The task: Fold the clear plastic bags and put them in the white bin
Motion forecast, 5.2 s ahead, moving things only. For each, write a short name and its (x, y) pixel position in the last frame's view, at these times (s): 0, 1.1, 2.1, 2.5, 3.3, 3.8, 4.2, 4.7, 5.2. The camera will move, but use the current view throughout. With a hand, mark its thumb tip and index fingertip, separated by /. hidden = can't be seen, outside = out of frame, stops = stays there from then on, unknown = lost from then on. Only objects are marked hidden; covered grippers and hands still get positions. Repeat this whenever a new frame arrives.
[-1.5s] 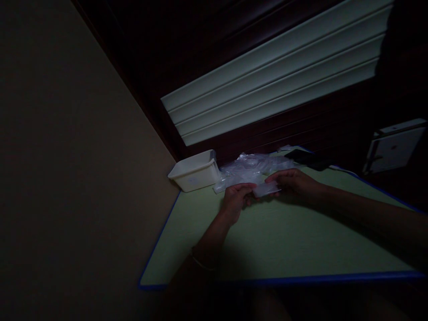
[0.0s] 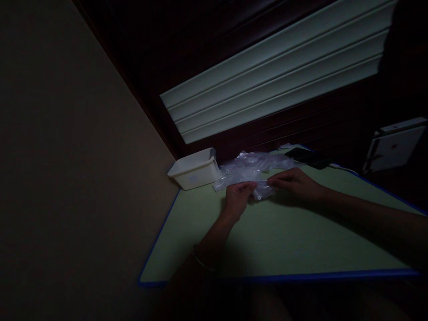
small clear plastic bag: (263, 191) (263, 175) (265, 184) (263, 184) (264, 185) (265, 185) (266, 186) (269, 185) (265, 182)
left hand: (256, 182)/(257, 185) (252, 181)/(251, 178) (263, 186)/(260, 188) (261, 186)/(258, 188) (262, 186)/(257, 189) (262, 185)/(256, 185) (264, 187)/(264, 190) (267, 189)/(266, 192) (264, 186)/(263, 189)
right hand: (268, 182)/(271, 191) (269, 175)/(272, 185) (269, 184)/(278, 192) (268, 185)/(278, 193) (267, 187)/(275, 191) (267, 185)/(278, 190) (267, 183)/(277, 190) (272, 167)/(277, 179) (270, 175)/(279, 186)

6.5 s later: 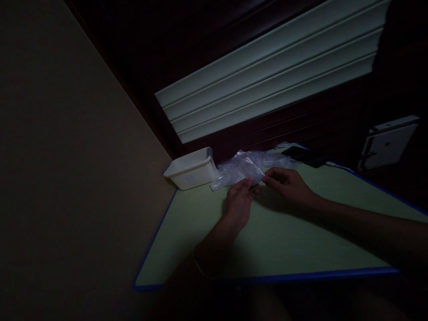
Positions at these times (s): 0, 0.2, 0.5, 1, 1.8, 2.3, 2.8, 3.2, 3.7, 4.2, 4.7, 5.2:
small clear plastic bag: (253, 172) (253, 172) (252, 171) (253, 170) (254, 169) (252, 170) (259, 187) (259, 184) (260, 183) (261, 184) (263, 182) (265, 186)
left hand: (253, 179)/(252, 180) (250, 179)/(250, 179) (251, 179)/(251, 179) (252, 179)/(252, 178) (252, 178)/(252, 179) (253, 178)/(255, 179) (254, 183)/(252, 180) (254, 181)/(251, 181) (253, 181)/(250, 182) (254, 181)/(251, 182) (255, 182)/(252, 182) (260, 183)/(258, 184)
right hand: (264, 178)/(266, 183) (267, 177)/(269, 182) (262, 180)/(263, 182) (264, 178)/(265, 179) (266, 175)/(267, 179) (261, 176)/(263, 181) (264, 186)/(268, 189) (265, 176)/(268, 179) (271, 165)/(273, 170) (266, 171)/(266, 174) (270, 165)/(267, 173) (269, 171)/(274, 184)

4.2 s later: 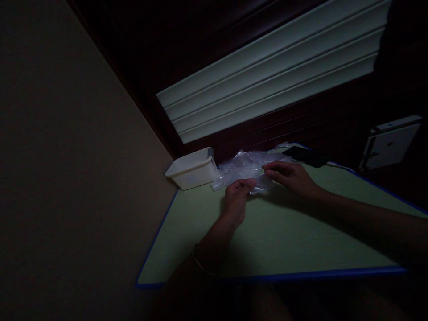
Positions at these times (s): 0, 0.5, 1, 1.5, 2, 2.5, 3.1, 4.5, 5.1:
small clear plastic bag: (261, 184) (263, 182) (266, 186) (268, 198) (273, 214) (276, 201) (277, 196) (264, 189) (266, 195)
left hand: (255, 181)/(252, 182) (256, 182)/(252, 182) (261, 183)/(258, 183) (260, 184)/(268, 189) (274, 194)/(291, 214) (274, 194)/(295, 216) (271, 195)/(294, 218) (257, 182)/(271, 185) (259, 184)/(272, 188)
right hand: (266, 171)/(266, 174) (270, 165)/(268, 172) (269, 171)/(275, 183) (266, 179)/(274, 190) (265, 194)/(275, 204) (267, 185)/(277, 195) (270, 181)/(281, 190) (274, 172)/(256, 168) (271, 177)/(252, 177)

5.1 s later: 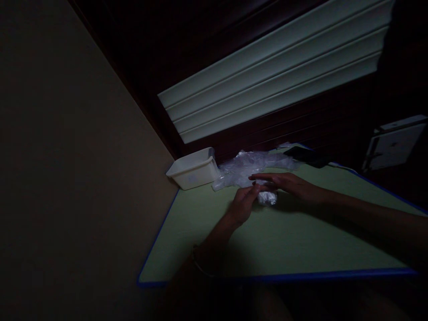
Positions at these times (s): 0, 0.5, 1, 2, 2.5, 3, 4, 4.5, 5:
small clear plastic bag: (267, 195) (268, 200) (271, 194) (273, 182) (269, 189) (267, 190) (264, 188) (263, 190) (262, 195)
left hand: (259, 184)/(273, 189) (260, 185)/(275, 189) (262, 187)/(281, 194) (267, 192)/(280, 212) (264, 187)/(265, 190) (263, 190)/(268, 189) (256, 181)/(261, 186) (259, 184)/(260, 186) (259, 184)/(260, 183)
right hand: (271, 178)/(253, 177) (272, 177)/(252, 186) unknown

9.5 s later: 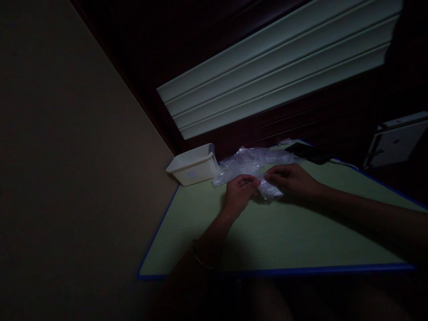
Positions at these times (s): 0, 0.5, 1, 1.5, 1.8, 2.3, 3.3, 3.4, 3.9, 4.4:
small clear plastic bag: (269, 189) (267, 188) (265, 188) (265, 184) (266, 186) (264, 185) (263, 187) (263, 187) (263, 182) (261, 183)

